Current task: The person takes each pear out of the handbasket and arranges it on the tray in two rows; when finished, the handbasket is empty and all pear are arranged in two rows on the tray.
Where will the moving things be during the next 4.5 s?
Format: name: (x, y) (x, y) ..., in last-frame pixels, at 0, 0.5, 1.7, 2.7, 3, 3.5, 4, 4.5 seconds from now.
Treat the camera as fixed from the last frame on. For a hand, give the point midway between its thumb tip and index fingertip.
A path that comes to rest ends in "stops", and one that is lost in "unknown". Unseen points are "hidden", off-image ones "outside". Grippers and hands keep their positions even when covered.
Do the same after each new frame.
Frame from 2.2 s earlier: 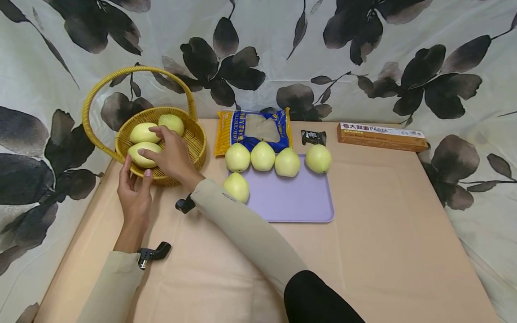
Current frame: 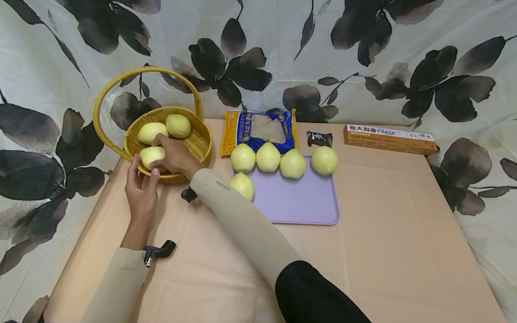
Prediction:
pale yellow-green pear: (153, 158) (151, 147) (194, 157) (269, 179) (269, 184) stops
right hand: (147, 154) (145, 144) (192, 155) (269, 176) (269, 182) (267, 181) (268, 178) (249, 163)

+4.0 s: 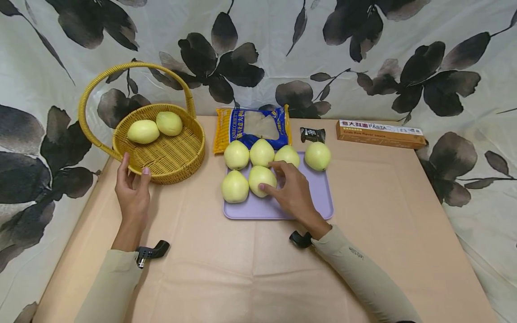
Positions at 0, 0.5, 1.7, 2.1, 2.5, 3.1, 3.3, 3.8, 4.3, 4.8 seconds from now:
pale yellow-green pear: (169, 124) (169, 124) (169, 124) (167, 122) (166, 122) (167, 124) (168, 125) (169, 129) (169, 135) (161, 137)
right hand: (263, 175) (243, 160) (154, 130) (153, 121) (153, 121) (159, 122) (159, 123) (159, 125) (160, 133) (151, 136)

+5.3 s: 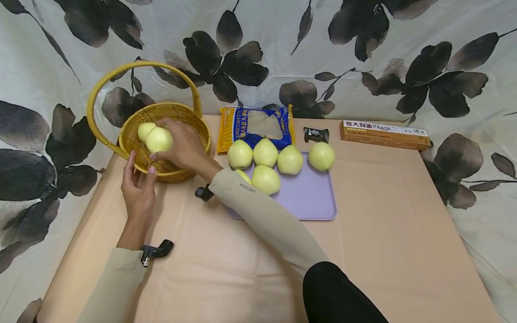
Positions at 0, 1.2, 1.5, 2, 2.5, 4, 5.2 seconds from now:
pale yellow-green pear: (160, 141) (216, 164) (234, 167) (268, 171) (298, 176) (293, 183) (293, 183)
right hand: (149, 139) (207, 164) (225, 167) (263, 171) (294, 178) (258, 169) (167, 142)

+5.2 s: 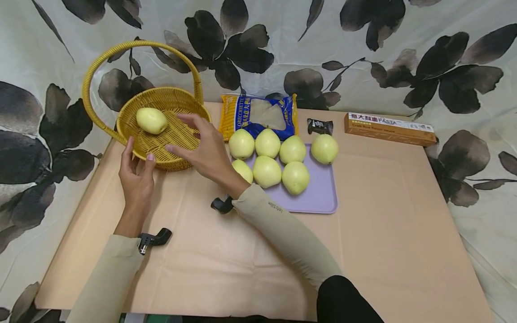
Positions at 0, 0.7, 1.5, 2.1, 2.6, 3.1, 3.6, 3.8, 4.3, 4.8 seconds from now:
pale yellow-green pear: (152, 120) (152, 120) (151, 120) (152, 121) (145, 130) (146, 136) (146, 137) (146, 132) (149, 129) (179, 141)
right hand: (167, 130) (148, 113) (145, 118) (146, 120) (141, 129) (139, 133) (139, 135) (138, 130) (141, 126) (171, 138)

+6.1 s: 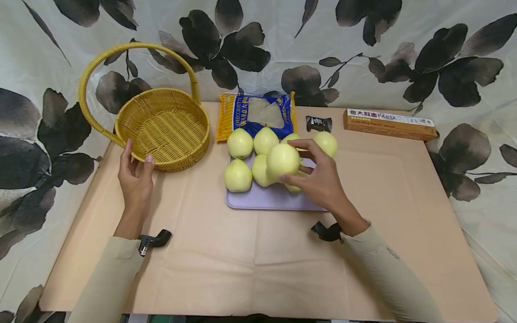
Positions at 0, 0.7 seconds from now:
pale yellow-green pear: (284, 162) (327, 165)
right hand: (282, 160) (327, 162)

